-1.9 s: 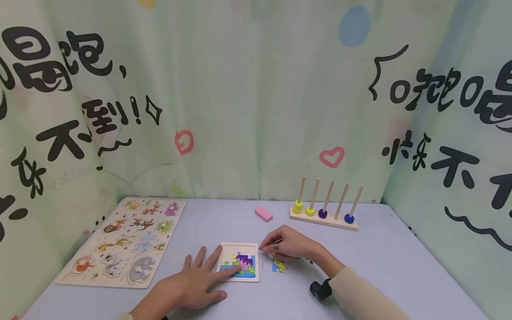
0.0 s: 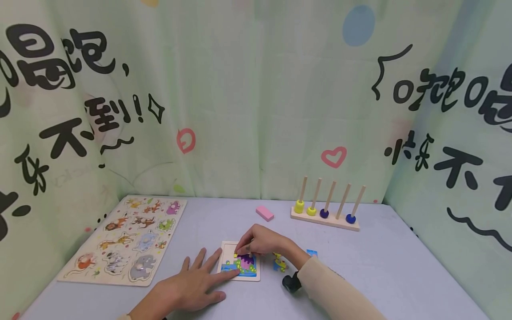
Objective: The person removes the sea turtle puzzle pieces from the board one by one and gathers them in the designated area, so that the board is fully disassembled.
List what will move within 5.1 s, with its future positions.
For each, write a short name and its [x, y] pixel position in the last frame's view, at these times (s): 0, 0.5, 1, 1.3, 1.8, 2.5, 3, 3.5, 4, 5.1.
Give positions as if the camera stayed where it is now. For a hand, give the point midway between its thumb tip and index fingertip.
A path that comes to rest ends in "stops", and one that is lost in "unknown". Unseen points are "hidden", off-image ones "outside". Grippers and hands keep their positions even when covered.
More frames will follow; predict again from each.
yellow, green and purple center puzzle piece: [242, 261] [241, 261] [242, 261] [242, 261] [241, 260] [241, 260] [242, 260] [243, 258] [252, 259] [290, 267]
right hand: [245, 250] [245, 250] [245, 250] [245, 250] [245, 250] [245, 250] [246, 249] [248, 247] [259, 249] [296, 255]

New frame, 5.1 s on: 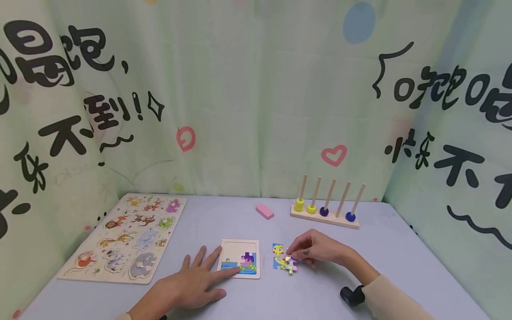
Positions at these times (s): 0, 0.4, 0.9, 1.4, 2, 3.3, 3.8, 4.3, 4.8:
right hand: [296, 253] [301, 254] [301, 254] [301, 253] [293, 251] [254, 250] stops

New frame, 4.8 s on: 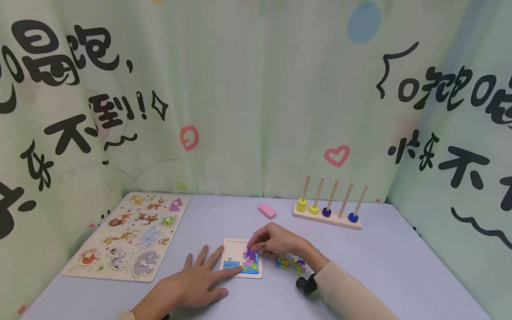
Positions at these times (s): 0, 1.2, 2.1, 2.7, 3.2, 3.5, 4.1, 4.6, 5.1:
purple turtle shell puzzle piece: [252, 254] [296, 264] [316, 267] stops
right hand: [258, 247] [301, 254] [319, 258] [319, 258] [318, 257] [305, 254] [276, 249] [255, 250] [240, 255]

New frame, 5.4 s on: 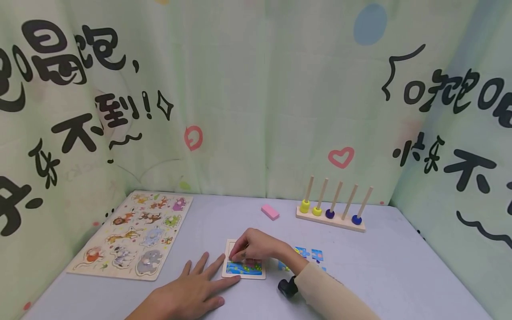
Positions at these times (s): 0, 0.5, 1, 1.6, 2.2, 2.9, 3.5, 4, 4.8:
blue water corner puzzle piece: [233, 268] [233, 267] [233, 267] [233, 266] [253, 264] [284, 277] stops
right hand: [240, 258] [241, 258] [241, 257] [240, 255] [260, 253] [290, 264] [291, 267] [291, 266] [274, 257]

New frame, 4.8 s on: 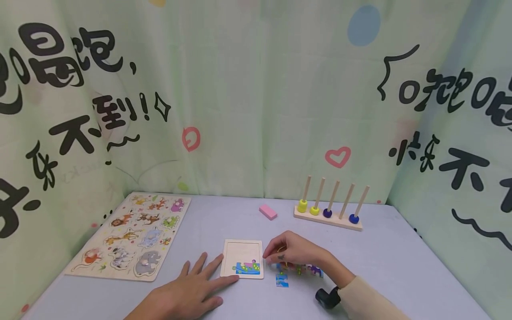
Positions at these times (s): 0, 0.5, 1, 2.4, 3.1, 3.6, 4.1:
blue and green edge puzzle piece: [242, 268] [242, 268] [242, 268] [242, 269] [243, 268] [244, 266] [256, 267]
right hand: [272, 257] [254, 258] [248, 259] [248, 260] [248, 258] [250, 257] [263, 256]

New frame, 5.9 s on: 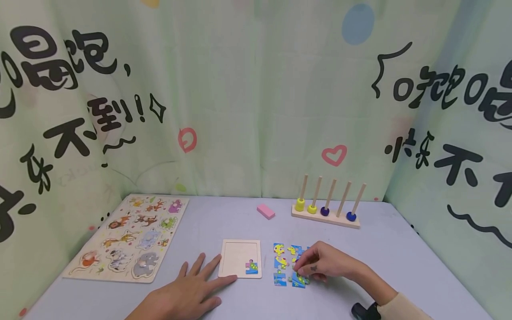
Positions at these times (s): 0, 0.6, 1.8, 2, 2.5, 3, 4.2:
right hand: [302, 268] [302, 267] [258, 255] stops

